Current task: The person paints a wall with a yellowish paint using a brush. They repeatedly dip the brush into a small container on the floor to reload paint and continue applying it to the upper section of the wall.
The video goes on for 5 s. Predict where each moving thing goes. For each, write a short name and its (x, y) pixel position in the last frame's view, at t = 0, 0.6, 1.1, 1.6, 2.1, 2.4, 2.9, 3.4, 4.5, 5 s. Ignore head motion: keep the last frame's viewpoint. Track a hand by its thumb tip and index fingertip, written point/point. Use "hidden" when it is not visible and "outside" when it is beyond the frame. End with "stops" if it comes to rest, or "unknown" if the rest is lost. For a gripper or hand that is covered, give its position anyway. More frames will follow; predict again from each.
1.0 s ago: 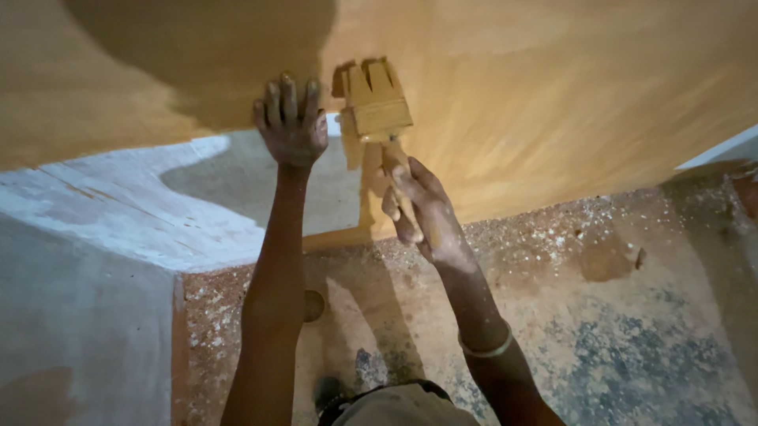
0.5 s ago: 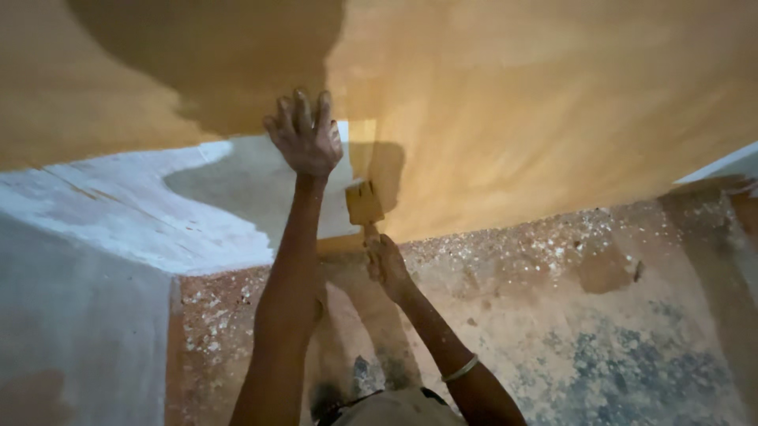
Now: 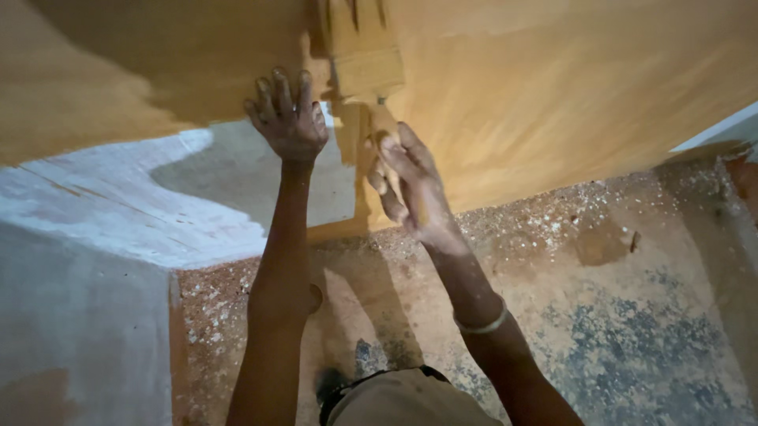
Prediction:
wide paint brush: (370, 77) (364, 154) (366, 170) (373, 94) (362, 190) (374, 98) (355, 185) (360, 171) (374, 161) (366, 202)
left hand: (316, 101)/(302, 73) (314, 101)/(300, 73) (310, 102)/(298, 74) (316, 108)/(299, 80) (307, 104)/(296, 76) (311, 109)/(295, 78) (310, 107)/(292, 80) (307, 113)/(294, 82) (306, 112)/(292, 85) (305, 108)/(290, 78)
right hand: (386, 144)/(374, 145) (372, 185)/(365, 199) (371, 198)/(368, 200) (384, 162)/(374, 156) (365, 215)/(366, 218) (383, 168)/(380, 158) (363, 214)/(365, 212) (368, 211)/(369, 201) (384, 202)/(381, 196) (371, 223)/(370, 221)

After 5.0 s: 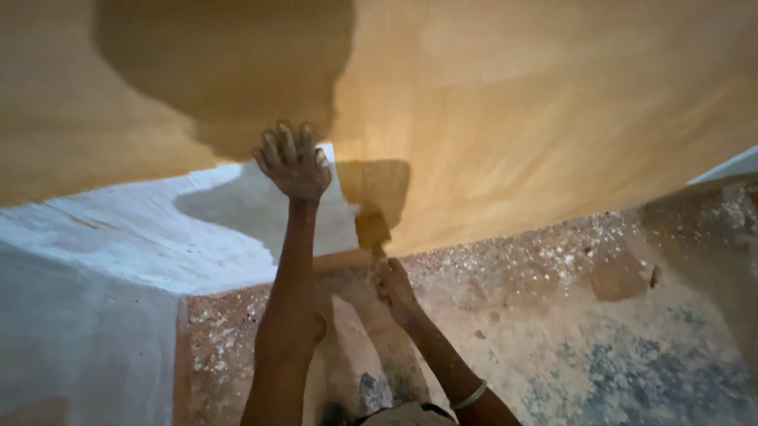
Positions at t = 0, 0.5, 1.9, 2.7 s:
wide paint brush: (373, 233) (369, 155) (363, 197) (365, 191)
right hand: (377, 254)/(377, 252) (381, 214)/(377, 212) (386, 235)/(373, 239) (385, 233)/(378, 239)

